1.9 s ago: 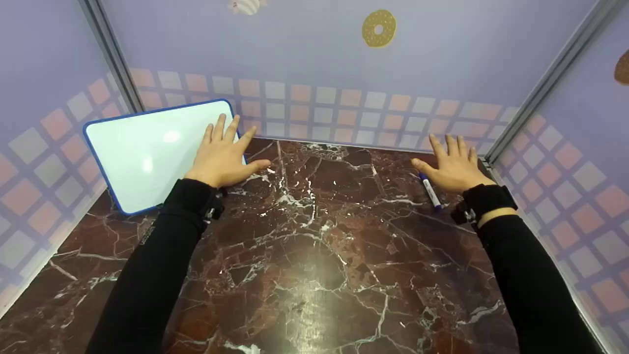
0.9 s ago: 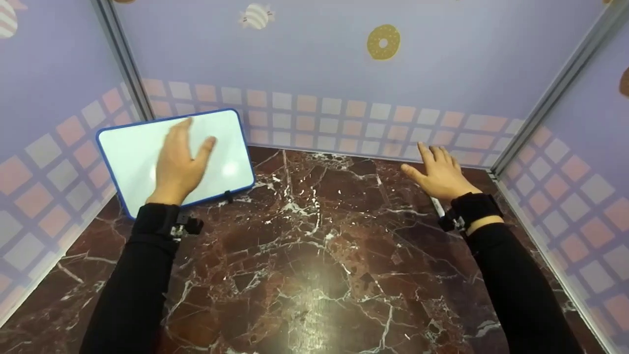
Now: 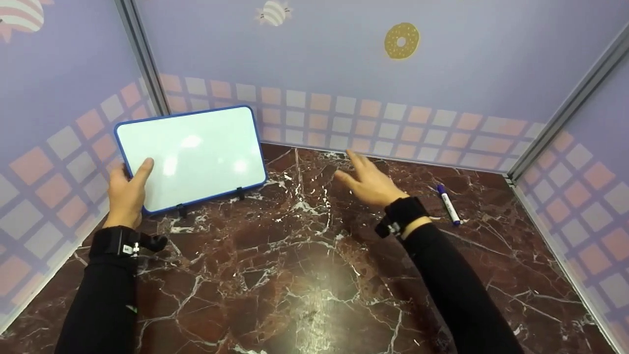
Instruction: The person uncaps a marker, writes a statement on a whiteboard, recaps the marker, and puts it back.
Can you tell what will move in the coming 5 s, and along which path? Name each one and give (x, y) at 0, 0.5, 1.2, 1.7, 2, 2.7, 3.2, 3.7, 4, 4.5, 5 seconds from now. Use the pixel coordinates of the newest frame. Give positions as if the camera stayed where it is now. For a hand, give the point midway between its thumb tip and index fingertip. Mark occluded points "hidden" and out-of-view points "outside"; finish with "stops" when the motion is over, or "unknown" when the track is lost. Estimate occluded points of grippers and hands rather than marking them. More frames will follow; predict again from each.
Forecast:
blue-framed whiteboard: (192, 160) (192, 159) (196, 161) (234, 165) (260, 167) (313, 177) (345, 181) (363, 185) (367, 187) (369, 191) (369, 194)
left hand: (141, 156) (156, 174) (161, 174) (194, 175) (220, 175) (270, 179) (300, 183) (319, 186) (322, 188) (324, 191) (323, 194)
right hand: (338, 155) (298, 167) (291, 169) (307, 163) (321, 163) (353, 168) (380, 174) (398, 178) (401, 180) (404, 185) (405, 190)

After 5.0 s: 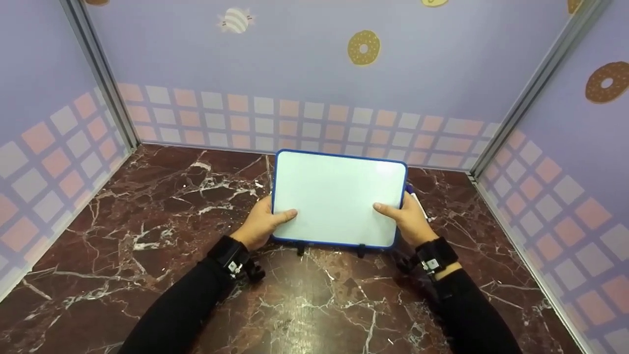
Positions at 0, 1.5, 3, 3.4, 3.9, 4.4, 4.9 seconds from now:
white marker with blue end: (418, 203) (418, 204) (395, 165) (374, 174) (353, 188) (340, 200) (353, 210)
blue marker cap: (410, 188) (410, 189) (382, 139) (356, 149) (332, 165) (318, 182) (327, 200)
left hand: (294, 201) (283, 189) (265, 168) (263, 155) (301, 160) (313, 173) (330, 196)
right hand: (373, 192) (416, 208) (397, 176) (378, 185) (358, 198) (346, 207) (345, 210)

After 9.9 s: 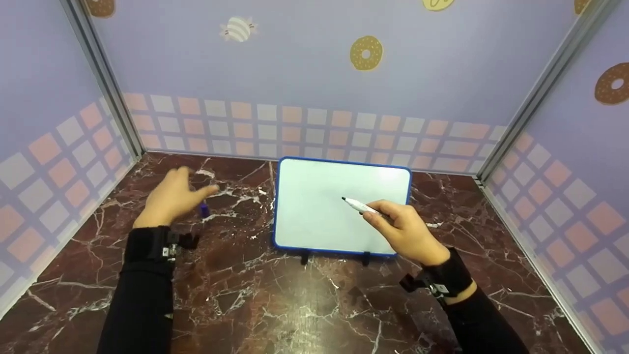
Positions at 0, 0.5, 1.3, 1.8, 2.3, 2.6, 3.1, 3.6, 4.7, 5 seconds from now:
white marker with blue end: (364, 207) (363, 212) (359, 218) (358, 223) (363, 215) (369, 219) (378, 224) (379, 222) stops
left hand: (204, 174) (293, 180) (345, 213) (343, 218) (336, 209) (341, 212) (350, 220) (325, 191) (294, 192) (294, 192)
right hand: (360, 211) (358, 213) (353, 219) (350, 223) (356, 216) (355, 218) (356, 221) (359, 220) stops

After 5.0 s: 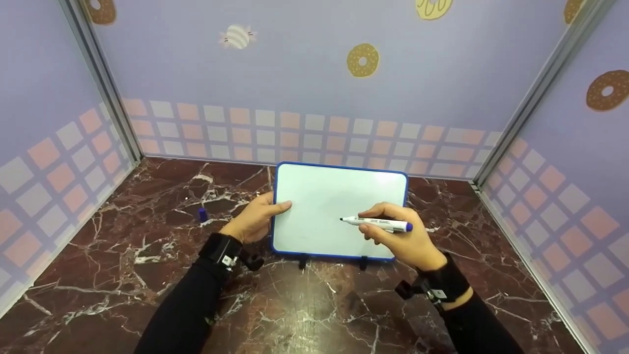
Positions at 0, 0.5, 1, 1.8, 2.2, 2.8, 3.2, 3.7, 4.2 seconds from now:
white marker with blue end: (377, 223) (371, 225) (332, 214) (313, 212) (309, 209) (309, 210) (309, 209) (310, 211) (310, 215)
left hand: (292, 197) (294, 197) (286, 185) stops
right hand: (358, 220) (352, 220) (314, 210) (300, 207) (296, 203) (295, 203) (295, 203) (295, 204) (296, 209)

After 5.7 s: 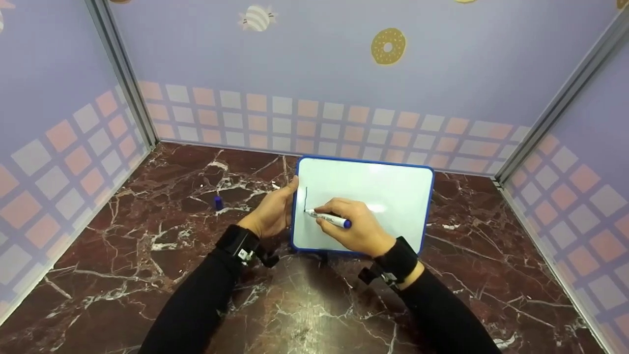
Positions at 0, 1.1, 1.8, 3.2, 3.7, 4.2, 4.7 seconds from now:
white marker with blue end: (328, 217) (330, 217) (330, 211) (333, 210) (336, 208) stops
right hand: (313, 214) (313, 213) (315, 205) (319, 204) (321, 203) stops

